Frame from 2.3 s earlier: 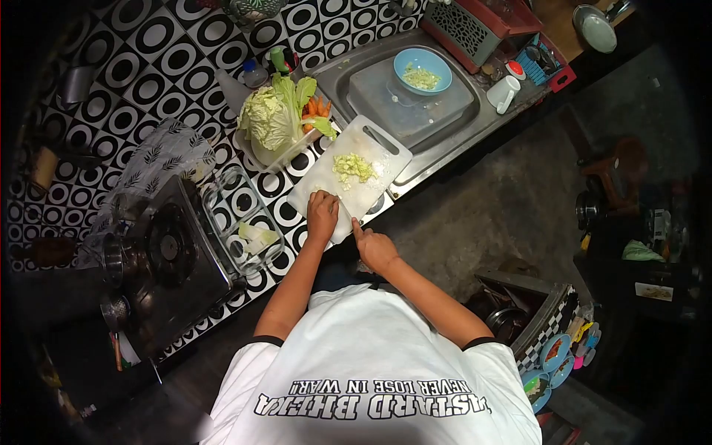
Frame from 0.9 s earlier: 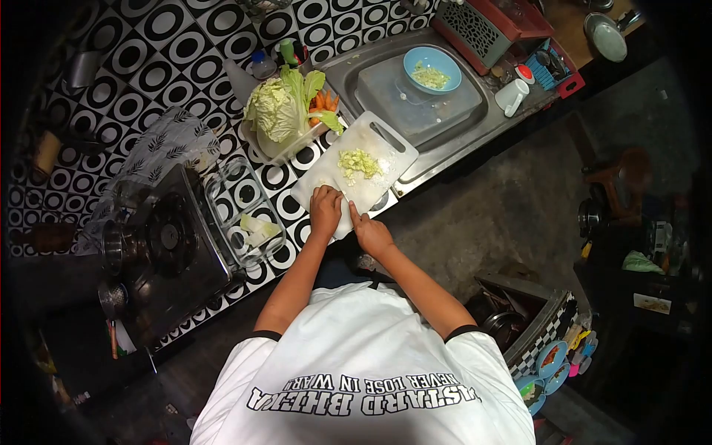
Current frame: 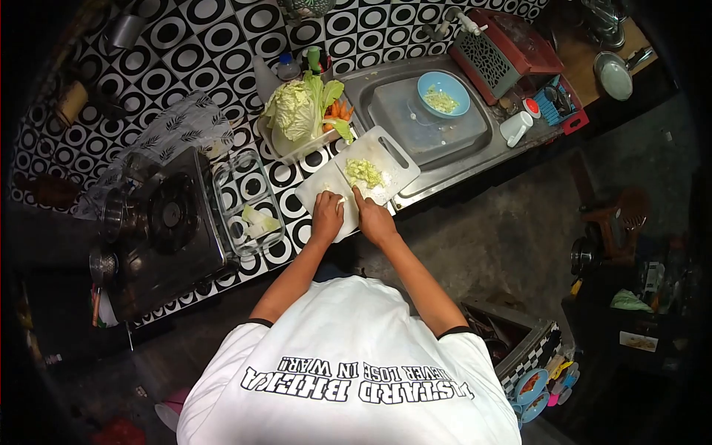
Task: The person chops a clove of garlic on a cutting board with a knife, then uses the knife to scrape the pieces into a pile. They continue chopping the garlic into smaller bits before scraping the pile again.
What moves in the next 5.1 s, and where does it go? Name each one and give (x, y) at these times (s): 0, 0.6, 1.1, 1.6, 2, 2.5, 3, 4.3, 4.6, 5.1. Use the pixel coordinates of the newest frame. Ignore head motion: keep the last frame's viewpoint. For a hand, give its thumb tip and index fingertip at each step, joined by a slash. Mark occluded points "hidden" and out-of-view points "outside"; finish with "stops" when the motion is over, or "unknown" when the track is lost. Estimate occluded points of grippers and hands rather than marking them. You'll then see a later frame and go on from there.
kitchen knife: (352, 185) (353, 209) (354, 202) (350, 206) (353, 211) (354, 215) (353, 216) (351, 213) (344, 198) (348, 195)
right hand: (365, 215)/(357, 186) (371, 242)/(361, 214) (369, 233)/(362, 206) (363, 240)/(357, 212) (364, 244)/(359, 216) (364, 244)/(360, 219) (364, 250)/(360, 220) (363, 243)/(357, 215) (356, 230)/(351, 202) (363, 224)/(355, 199)

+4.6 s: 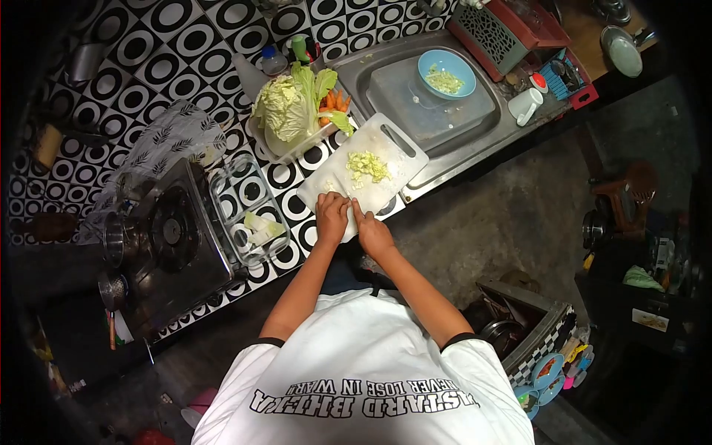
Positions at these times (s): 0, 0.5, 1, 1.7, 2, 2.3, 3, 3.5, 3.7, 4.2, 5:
kitchen knife: (349, 195) (353, 192) (353, 201) (353, 203) (353, 204) (354, 205) (353, 205) (355, 209) (356, 211) (350, 199) (353, 202)
right hand: (365, 228)/(357, 199) (371, 221)/(361, 195) (371, 234)/(361, 205) (370, 237)/(359, 206) (368, 237)/(359, 207) (369, 239)/(360, 208) (365, 238)/(360, 208) (367, 241)/(362, 210) (367, 243)/(363, 210) (362, 231)/(359, 200) (367, 232)/(360, 205)

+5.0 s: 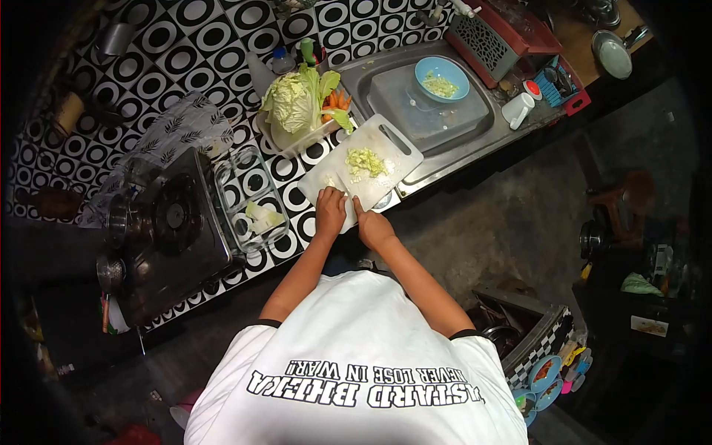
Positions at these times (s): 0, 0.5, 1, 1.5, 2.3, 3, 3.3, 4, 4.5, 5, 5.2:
right hand: (363, 224)/(357, 198) (364, 231)/(357, 201) (365, 233)/(358, 203) (365, 236)/(357, 205) (365, 240)/(358, 207) (369, 242)/(360, 209) (365, 235)/(357, 204) (359, 218)/(353, 188) (369, 215)/(362, 187) (361, 226)/(355, 199) (360, 227)/(353, 199)

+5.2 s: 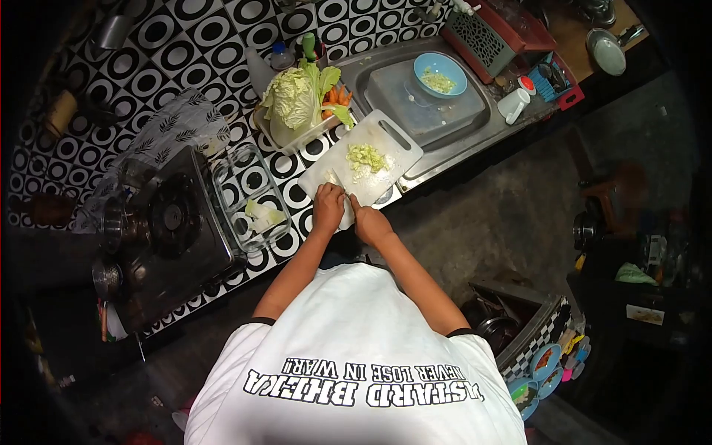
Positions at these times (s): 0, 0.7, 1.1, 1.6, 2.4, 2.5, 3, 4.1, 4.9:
right hand: (363, 223)/(355, 195) (361, 227)/(356, 199) (364, 228)/(356, 200) (360, 230)/(357, 200) (359, 239)/(357, 209) (358, 238)/(358, 208) (358, 233)/(357, 205) stops

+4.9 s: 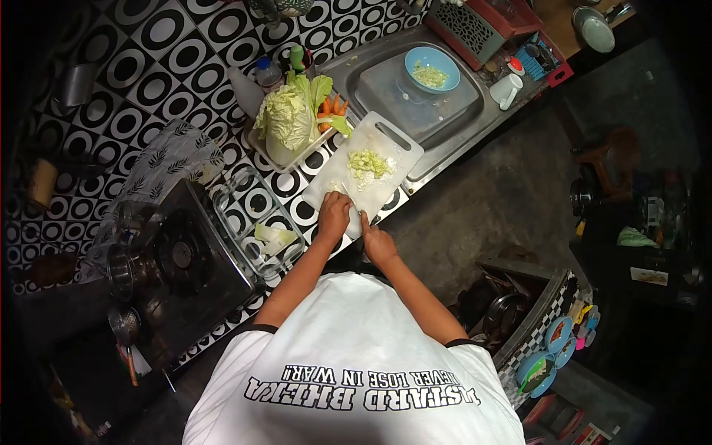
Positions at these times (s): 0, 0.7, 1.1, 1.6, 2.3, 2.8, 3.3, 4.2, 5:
right hand: (370, 238)/(365, 210) (374, 226)/(365, 200) (378, 225)/(370, 201) (373, 217)/(368, 205) (373, 218)/(365, 208) (371, 220)/(363, 209) (371, 222)/(363, 209) (374, 230)/(365, 210) (383, 237)/(374, 215)

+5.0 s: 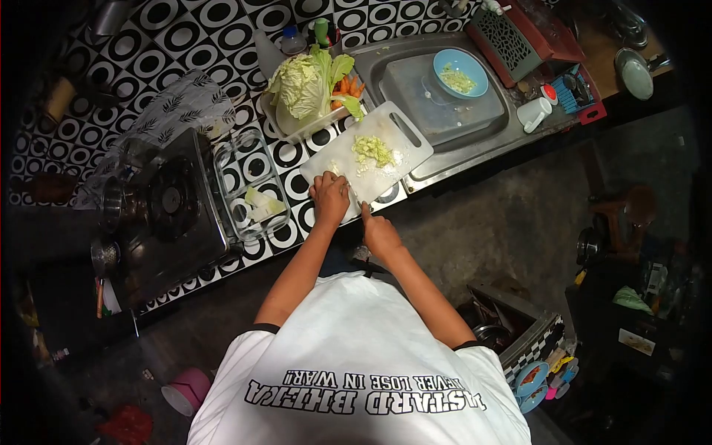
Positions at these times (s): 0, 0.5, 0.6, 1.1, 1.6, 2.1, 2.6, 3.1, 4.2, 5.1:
kitchen knife: (358, 199) (356, 195) (357, 194) (355, 195) (353, 189) (353, 189) (350, 181) (351, 180) (357, 194) (355, 189)
right hand: (370, 228)/(367, 204) (372, 224)/(366, 197) (371, 224)/(366, 199) (368, 224)/(364, 199) (367, 221)/(362, 194) (363, 221)/(360, 192) (362, 211)/(358, 182) (367, 205)/(359, 181) (373, 223)/(367, 197) (370, 217)/(364, 192)

